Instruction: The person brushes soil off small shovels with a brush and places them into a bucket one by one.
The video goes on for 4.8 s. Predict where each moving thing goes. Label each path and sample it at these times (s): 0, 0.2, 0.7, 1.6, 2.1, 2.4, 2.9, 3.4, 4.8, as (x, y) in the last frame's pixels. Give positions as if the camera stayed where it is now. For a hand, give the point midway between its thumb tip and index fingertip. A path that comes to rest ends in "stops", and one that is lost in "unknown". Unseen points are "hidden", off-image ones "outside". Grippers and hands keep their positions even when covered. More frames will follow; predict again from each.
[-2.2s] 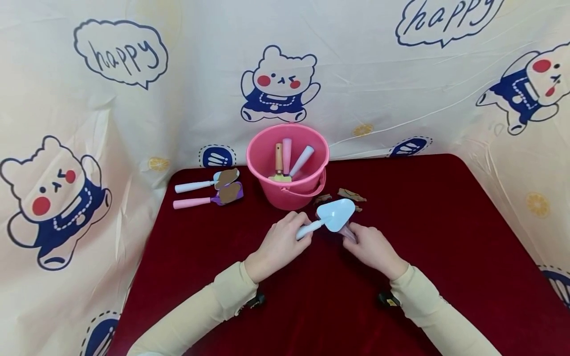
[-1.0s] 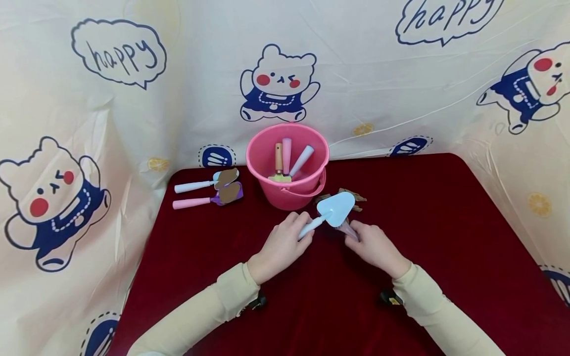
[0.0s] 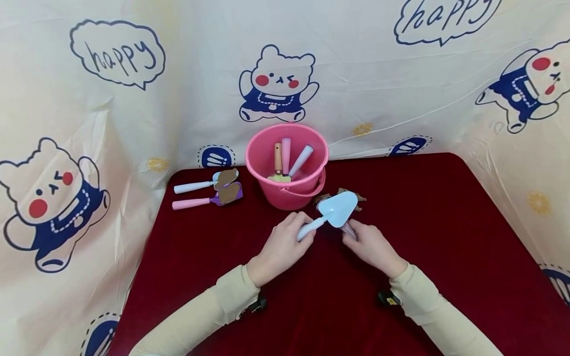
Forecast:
light blue pointed shovel: (330, 214) (331, 217) (332, 219) (269, 153) (277, 162) (277, 170) (272, 172) stops
lilac scrub brush: (346, 228) (347, 229) (362, 216) (355, 212) (355, 214) (354, 215) (352, 216) (351, 217) (347, 220)
left hand: (305, 230) (305, 233) (304, 232) (248, 165) (254, 167) (254, 164) (258, 158) (260, 167) (199, 197)
right hand: (341, 237) (342, 238) (358, 229) (356, 232) (355, 235) (355, 236) (354, 236) (353, 237) (347, 238)

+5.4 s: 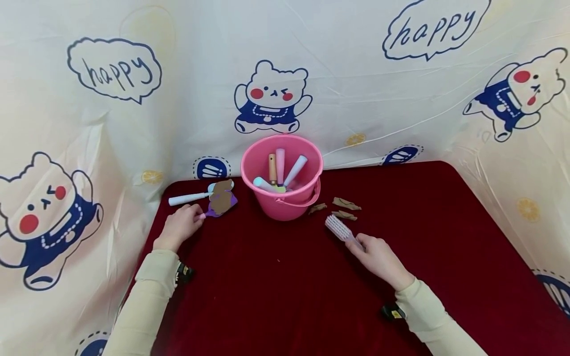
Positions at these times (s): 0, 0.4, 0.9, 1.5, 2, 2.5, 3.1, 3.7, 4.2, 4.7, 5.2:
purple shovel with pink handle: (215, 210) (218, 213) (227, 222) (242, 241) (254, 246) (268, 252) (287, 248) (293, 247) (297, 244) (299, 243) (300, 240)
lilac scrub brush: (342, 231) (340, 232) (338, 232) (337, 232) (338, 232) (338, 231) (339, 226) (322, 235) (320, 238) (318, 235) (319, 232)
left hand: (193, 217) (196, 220) (204, 229) (215, 246) (225, 252) (241, 259) (258, 258) (269, 256) (274, 255) stops

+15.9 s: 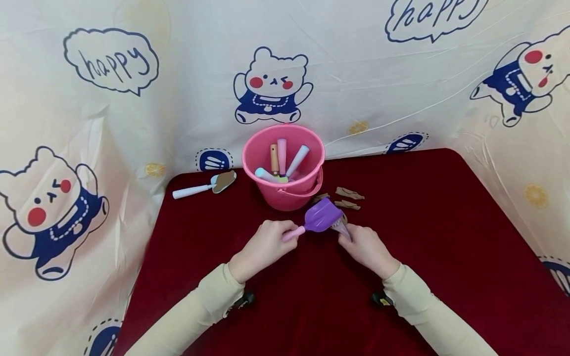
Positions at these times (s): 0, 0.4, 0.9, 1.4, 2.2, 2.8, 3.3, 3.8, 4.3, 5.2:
purple shovel with pink handle: (315, 221) (315, 221) (316, 218) (318, 220) (316, 218) (288, 162) (285, 174) (280, 177) (281, 169) (281, 169)
lilac scrub brush: (342, 228) (345, 226) (338, 229) (335, 233) (348, 214) (349, 213) (349, 215) (345, 218) (341, 221) (339, 225)
left hand: (290, 237) (290, 238) (290, 235) (291, 237) (288, 236) (257, 180) (268, 171) (262, 172) (209, 183) (192, 199)
right hand: (338, 240) (340, 240) (335, 241) (332, 244) (347, 232) (350, 234) (351, 236) (348, 238) (343, 242) unknown

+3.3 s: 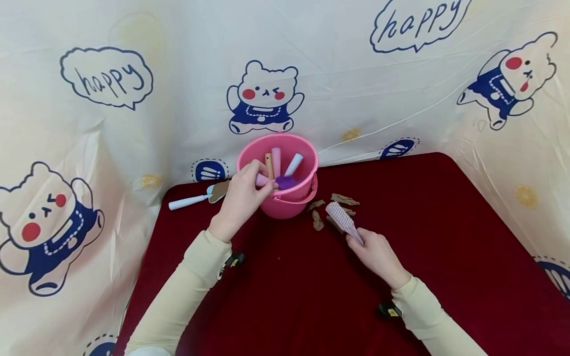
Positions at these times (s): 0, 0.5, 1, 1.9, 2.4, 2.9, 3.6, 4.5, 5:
light blue pointed shovel: (208, 196) (208, 196) (208, 196) (213, 193) (218, 200) (224, 215) (248, 241) (283, 233) (287, 233)
lilac scrub brush: (344, 221) (340, 224) (337, 228) (335, 231) (333, 233) (330, 231) (326, 229) (313, 232) (314, 230)
left hand: (262, 180) (256, 181) (204, 194) (189, 209) (198, 215) (203, 232) (228, 256) (268, 246) (279, 246)

